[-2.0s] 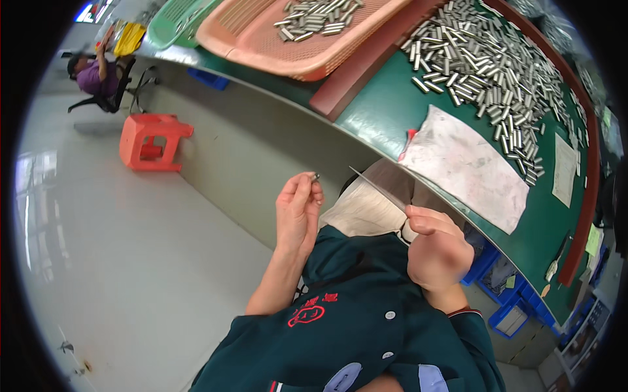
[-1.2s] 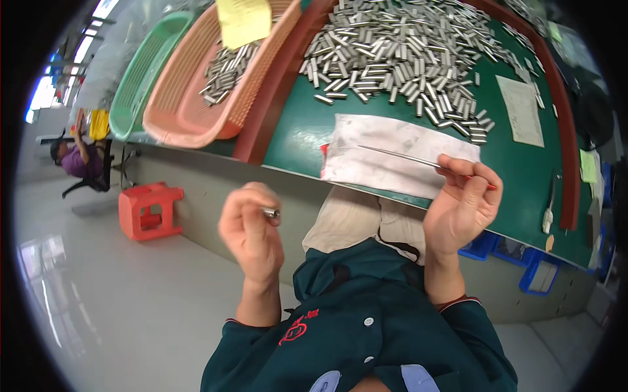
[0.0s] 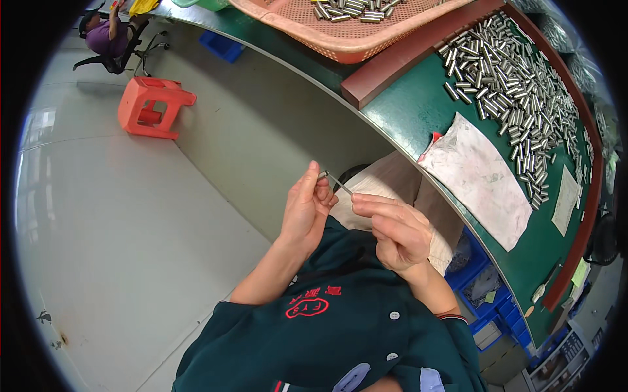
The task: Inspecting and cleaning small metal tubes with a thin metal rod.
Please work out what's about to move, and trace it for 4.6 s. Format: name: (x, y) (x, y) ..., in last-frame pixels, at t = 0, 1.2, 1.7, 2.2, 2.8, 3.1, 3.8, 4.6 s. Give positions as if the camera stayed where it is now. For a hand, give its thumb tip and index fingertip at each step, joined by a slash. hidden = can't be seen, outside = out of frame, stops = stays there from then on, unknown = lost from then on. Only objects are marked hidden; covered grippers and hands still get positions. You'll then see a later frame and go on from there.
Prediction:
thin metal rod with red handle: (348, 191) (358, 193) (380, 202) (498, 196) (499, 196) (488, 192) (496, 191) (496, 192)
small metal tube: (323, 175) (322, 177) (324, 178) (433, 170) (352, 146) (316, 139) (299, 158) (317, 165)
left hand: (308, 163)/(318, 183) (308, 162)/(314, 187) (316, 164)/(316, 189) (421, 166)/(425, 152) (442, 156)/(439, 154) (299, 121)/(315, 134) (289, 151)/(299, 164) (305, 147)/(313, 170)
right hand: (364, 224)/(369, 218) (392, 222)/(389, 213) (406, 252)/(414, 242) (528, 234)/(529, 219) (528, 230)/(529, 216) (527, 234)/(528, 217) (538, 228)/(534, 205) (537, 229)/(535, 207)

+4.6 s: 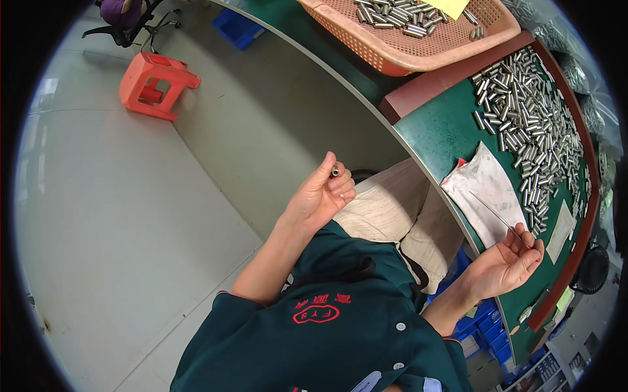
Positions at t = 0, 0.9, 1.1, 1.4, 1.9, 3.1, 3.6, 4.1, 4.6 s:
thin metal rod with red handle: (502, 220) (500, 223) (499, 223) (496, 220) (498, 232) (496, 231) (495, 229) (457, 231) (426, 220)
small metal tube: (335, 172) (355, 182) (360, 184) (359, 181) hidden hidden hidden hidden hidden
small metal tube: hidden hidden hidden hidden hidden (485, 163) (399, 164) (382, 178) (376, 177)
left hand: (325, 152)/(330, 176) (349, 175)/(363, 168) (357, 183)/(370, 166) (358, 179)/(370, 161) (399, 45)/(437, 35) (480, 169)/(488, 152) (393, 165)/(405, 154) (374, 174)/(380, 164) (366, 178)/(364, 170)
right hand: (535, 259)/(536, 239) (533, 260)/(535, 241) (534, 261)/(534, 241) (533, 259)/(533, 240) (524, 257)/(527, 244) (514, 252)/(519, 245) (524, 258)/(526, 243) (489, 276)/(492, 257) (439, 265)/(448, 254)

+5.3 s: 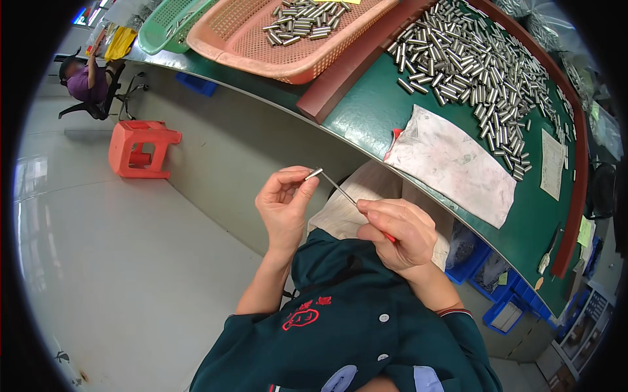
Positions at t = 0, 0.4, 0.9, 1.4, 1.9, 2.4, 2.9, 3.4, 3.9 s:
thin metal rod with red handle: (353, 202) (348, 210) (342, 206) (340, 209) (335, 207) (351, 205) (344, 209) stops
small metal tube: (314, 174) (317, 174) (309, 177) (314, 178) (300, 171) (305, 177) (311, 180) (300, 177) (309, 184)
left hand: (311, 182)/(305, 176) (312, 180)/(308, 180) (294, 180)/(301, 178) (301, 182)/(306, 179) (291, 178)/(295, 174) (292, 178)/(299, 175) (298, 182)/(303, 179) (286, 179)/(295, 176) (295, 180)/(306, 184)
right hand: (358, 226)/(368, 213) (354, 236)/(363, 229) (352, 238)/(358, 228) (348, 234)/(357, 225) (350, 240)/(354, 232) (370, 228)/(379, 224) (353, 234)/(366, 226) (371, 233)/(371, 226) (359, 233)/(367, 229)

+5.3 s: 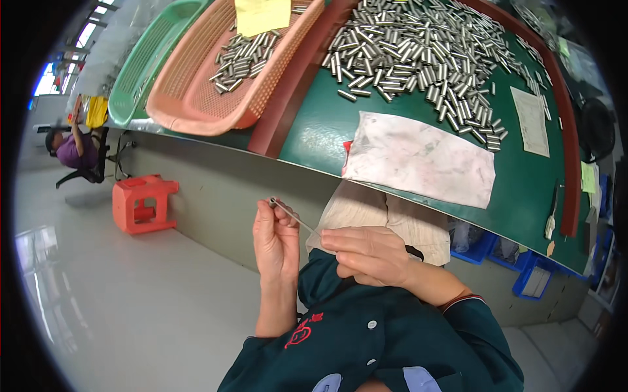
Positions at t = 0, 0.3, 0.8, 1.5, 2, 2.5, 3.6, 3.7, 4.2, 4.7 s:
thin metal rod with red handle: (314, 232) (371, 225) (475, 175) (467, 167) (464, 164) (468, 163) (465, 163) stops
small metal tube: (272, 203) (309, 166) (356, 159) (375, 176) (283, 204) (288, 205) (298, 204) (297, 205) (302, 207) (302, 205)
left hand: (260, 202)/(274, 202) (280, 162)/(306, 169) (355, 156)/(345, 148) (384, 176)/(369, 167) (268, 193)/(282, 214) (276, 197)/(286, 213) (284, 198)/(294, 211) (285, 200)/(293, 213) (290, 203)/(295, 216) (292, 203)/(297, 214)
right hand: (331, 270)/(337, 252) (385, 276)/(394, 260) (502, 218)/(502, 199) (507, 189)/(502, 174) (519, 193)/(509, 172) (522, 188)/(509, 166) stops

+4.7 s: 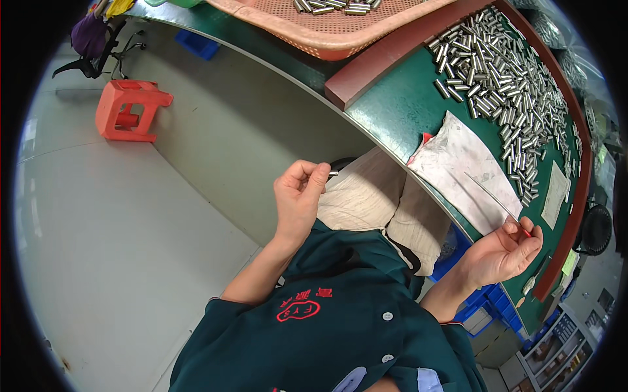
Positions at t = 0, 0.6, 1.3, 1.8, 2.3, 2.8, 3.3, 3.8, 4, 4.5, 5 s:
thin metal rod with red handle: (500, 205) (499, 205) (497, 207) (377, 195) (369, 194) (378, 206) (364, 230) (371, 229) (436, 247) (512, 211) (511, 214)
small metal tube: (332, 173) (318, 176) (317, 173) (325, 180) (324, 181) (330, 184) (321, 183) (315, 174) (336, 176) (342, 171) (350, 166)
left hand: (322, 167)/(321, 181) (303, 156)/(312, 188) (309, 158)/(312, 186) (318, 170)/(317, 192) (318, 172)/(317, 193) (318, 171)/(321, 196) (306, 168)/(314, 193) (297, 164)/(313, 191) (322, 172)/(329, 172) (444, 175)/(446, 167) (349, 158)/(366, 146)
right hand: (536, 250)/(535, 226) (535, 250)/(535, 227) (535, 253)/(533, 228) (411, 216)/(413, 205) (403, 210)/(400, 199) (390, 227)/(396, 213) (359, 270)/(371, 250) (379, 280)/(386, 255) (457, 309)/(464, 285) (535, 255)/(535, 235) (538, 258)/(536, 236)

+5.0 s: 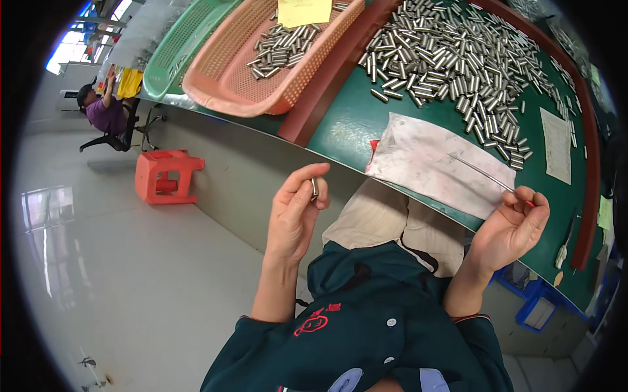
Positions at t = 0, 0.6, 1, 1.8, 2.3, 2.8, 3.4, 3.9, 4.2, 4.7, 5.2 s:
thin metal rod with red handle: (498, 181) (493, 183) (492, 183) (494, 197) (494, 203) (385, 227) (349, 224) (331, 234) (333, 233) (340, 230) (329, 229)
small metal tube: (314, 188) (327, 188) (328, 184) hidden hidden hidden hidden hidden hidden hidden hidden
small metal tube: hidden hidden hidden (477, 127) (467, 124) (317, 200) (320, 204) (307, 205) stops
left hand: (309, 182)/(324, 169) (319, 185)/(329, 174) (318, 179)/(333, 170) (434, 114)/(434, 109) (450, 124)/(454, 113) (313, 201)/(317, 197) (318, 209)/(321, 203) (307, 211)/(308, 204) (306, 211)/(307, 203) (306, 208)/(308, 202) (308, 210)/(301, 204)
right hand: (546, 218)/(534, 194) (543, 216)/(532, 193) (544, 217)/(533, 194) (529, 213)/(520, 201) (525, 220)/(517, 208) (423, 267)/(426, 258) (374, 262)/(372, 246) (334, 267)/(340, 246) (342, 261)/(342, 246) (347, 259)/(352, 242) (346, 255)/(343, 246)

